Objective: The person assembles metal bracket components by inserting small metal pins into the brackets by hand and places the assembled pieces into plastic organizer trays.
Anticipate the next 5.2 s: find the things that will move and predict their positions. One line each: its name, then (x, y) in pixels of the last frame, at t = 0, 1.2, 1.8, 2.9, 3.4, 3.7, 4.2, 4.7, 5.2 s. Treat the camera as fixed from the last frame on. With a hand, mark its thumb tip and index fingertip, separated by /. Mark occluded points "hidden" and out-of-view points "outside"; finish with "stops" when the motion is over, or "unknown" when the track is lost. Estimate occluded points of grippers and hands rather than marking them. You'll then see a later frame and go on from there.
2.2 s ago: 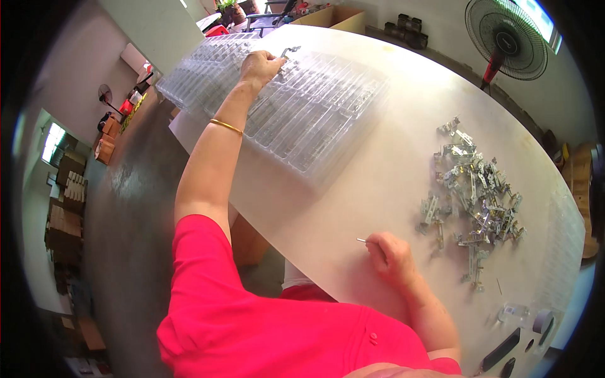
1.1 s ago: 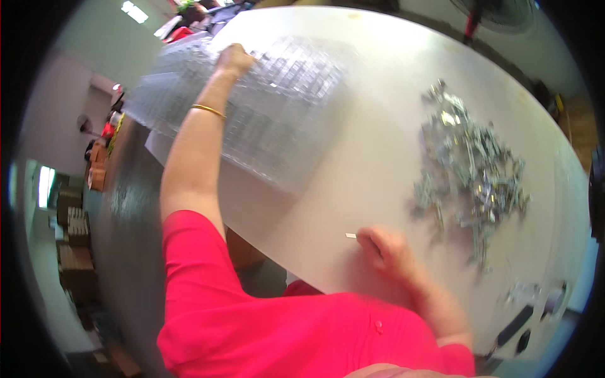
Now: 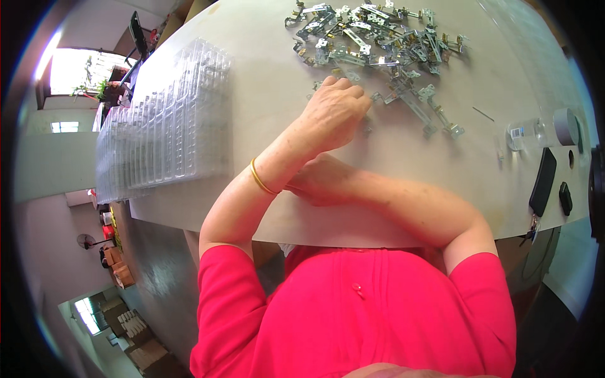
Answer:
small metal pin: hidden (295, 132) (314, 96) (322, 99) (328, 92) (324, 96) (325, 97) (328, 95) (330, 97)
silver metal bracket: (365, 121) (280, 90) (297, 98) (313, 109) (296, 102) (294, 100) (298, 102) (307, 107) (316, 114)
left hand: (352, 110)/(356, 108) (288, 98)/(292, 89) (308, 100)/(306, 93) (320, 113)/(318, 98) (308, 102)/(306, 95) (306, 100)/(306, 94) (308, 104)/(301, 94) (313, 110)/(309, 98) (318, 115)/(316, 104)
right hand: (288, 183)/(272, 185) (299, 140)/(298, 140) (319, 101)/(318, 104) (328, 101)/(329, 99) (335, 92)/(337, 94) (328, 101)/(330, 103) (329, 101)/(332, 104) (332, 100)/(332, 98) (337, 96)/(333, 102)

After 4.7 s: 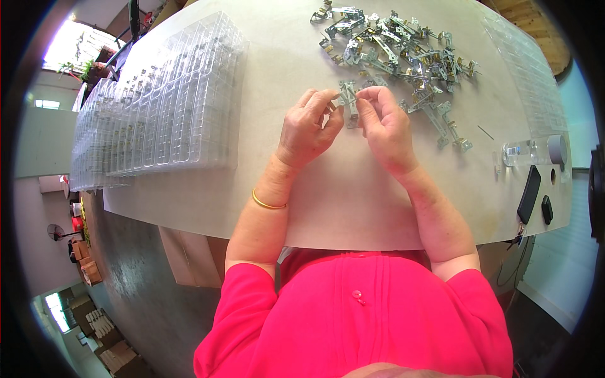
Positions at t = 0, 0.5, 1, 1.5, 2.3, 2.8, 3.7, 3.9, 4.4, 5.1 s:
small metal pin: (355, 95) (357, 98) (358, 97) (376, 83) (346, 99) (346, 100) (345, 102) (345, 102) (351, 98) (371, 83)
silver metal bracket: (335, 104) (345, 112) (335, 106) (343, 94) (322, 110) (333, 98) (332, 97) (333, 98) (336, 102) (342, 104)
left hand: (336, 108)/(335, 95) (341, 113)/(344, 102) (347, 112)/(343, 108) (301, 91)/(329, 77) (319, 93)/(334, 105) (331, 97)/(338, 111) (328, 96)/(334, 111) unknown
right hand: (360, 101)/(358, 99) (365, 98)/(358, 103) (363, 105)/(363, 103) (383, 85)/(378, 85) (352, 105)/(351, 105) (353, 105)/(353, 107) (351, 108)/(356, 108) (352, 107)/(356, 108) (353, 106)/(358, 98) (375, 92)/(376, 89)

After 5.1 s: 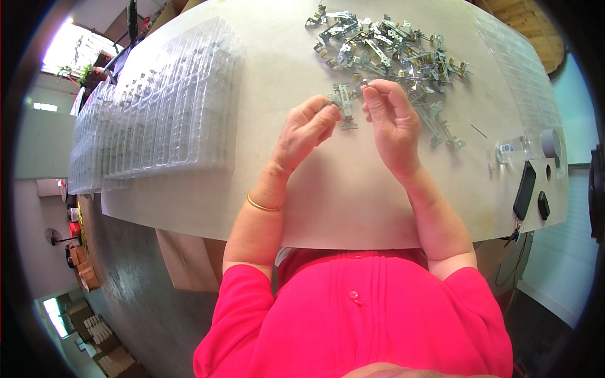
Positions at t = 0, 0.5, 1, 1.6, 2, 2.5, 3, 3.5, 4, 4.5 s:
small metal pin: (363, 85) (343, 95) (343, 97) (344, 103) (348, 93) (357, 89) (344, 96) (344, 104) (347, 99) hidden
silver metal bracket: (336, 106) (326, 98) (329, 100) (337, 116) (335, 108) (347, 112) (336, 98) (341, 101) (332, 95) (344, 109)
left hand: (337, 108)/(338, 121) (318, 98)/(328, 114) (323, 102)/(329, 115) (346, 122)/(341, 127) (342, 114)/(335, 115) (341, 122)/(352, 116) (338, 111)/(338, 93) (343, 116)/(340, 95) (332, 108)/(332, 91) (338, 120)/(345, 112)
right hand: (367, 93)/(368, 90) (349, 104)/(348, 102) (350, 104)/(349, 100) (350, 105)/(345, 105) (356, 98)/(352, 96) (361, 95)/(357, 94) (352, 105)/(352, 101) (351, 109)/(353, 106) (354, 106)/(356, 105) (364, 91)/(361, 87)

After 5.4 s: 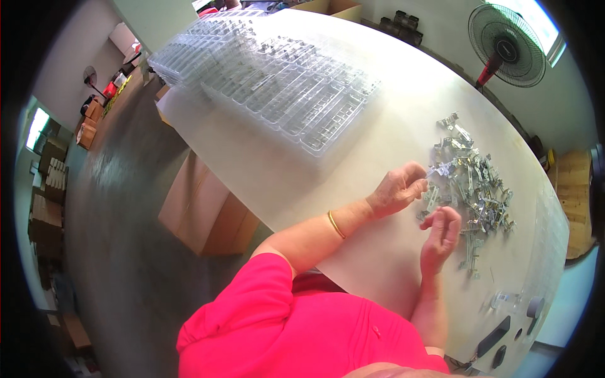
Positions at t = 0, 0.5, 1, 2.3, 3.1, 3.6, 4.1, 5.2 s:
silver metal bracket: (428, 176) (422, 166) (418, 161) (283, 76) (277, 80) (287, 86) stops
left hand: (425, 184)/(424, 181) (417, 176)/(417, 173) (416, 171)/(415, 168) (276, 82)/(270, 83) (271, 72)/(264, 74) (261, 75)/(265, 75) (266, 92)/(275, 88) (201, 109)/(229, 136)
right hand: (439, 215)/(439, 209) (400, 223)/(400, 220) (385, 229)/(386, 223) stops

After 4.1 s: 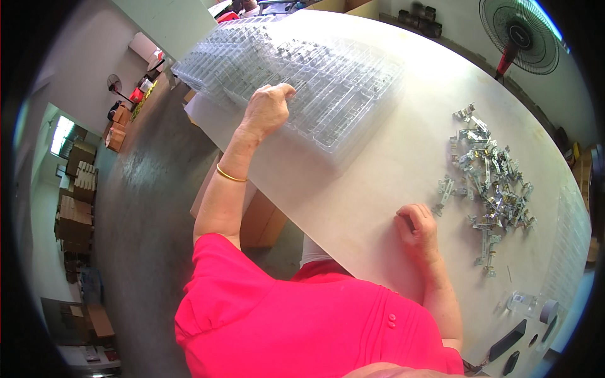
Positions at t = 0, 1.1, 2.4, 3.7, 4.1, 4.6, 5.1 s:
small metal pin: hidden hidden hidden hidden hidden (473, 204) (461, 208)
silver metal bracket: (444, 194) (444, 194) (444, 194) (444, 186) (437, 172) (430, 205) (429, 218)
left hand: (283, 94)/(291, 89) (210, 123)/(236, 139) outside/(233, 372) (444, 193)/(430, 187) (439, 172)/(427, 178) (430, 199)/(422, 207) (436, 204)/(432, 222)
right hand: (399, 218)/(403, 215) (401, 220)/(404, 216) (401, 221)/(405, 217) (373, 238)/(373, 230) (386, 231)/(388, 227) (467, 210)/(469, 206) (456, 215)/(460, 211)

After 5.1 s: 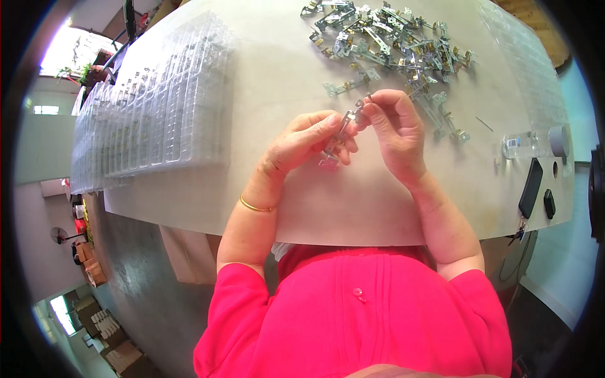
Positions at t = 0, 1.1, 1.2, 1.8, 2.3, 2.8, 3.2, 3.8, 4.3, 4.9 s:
small metal pin: (368, 97) (352, 106) (351, 107) (348, 108) (346, 109) (363, 101) (349, 104) (348, 108) (347, 112) (363, 109)
silver metal bracket: (341, 133) (333, 109) (332, 109) (332, 108) (337, 116) (352, 128) (325, 110) (336, 116) (349, 124) (341, 123)
left hand: (336, 114)/(350, 135) (330, 108)/(334, 122) (329, 109)/(333, 122) (330, 109)/(331, 122) (335, 119)/(332, 126) (349, 129)/(344, 132) (318, 105)/(327, 122) (331, 117)/(335, 127) (342, 126)/(341, 134) (338, 120)/(338, 137)
right hand: (368, 109)/(370, 101) (359, 116)/(362, 113) (358, 117)/(361, 113) unknown

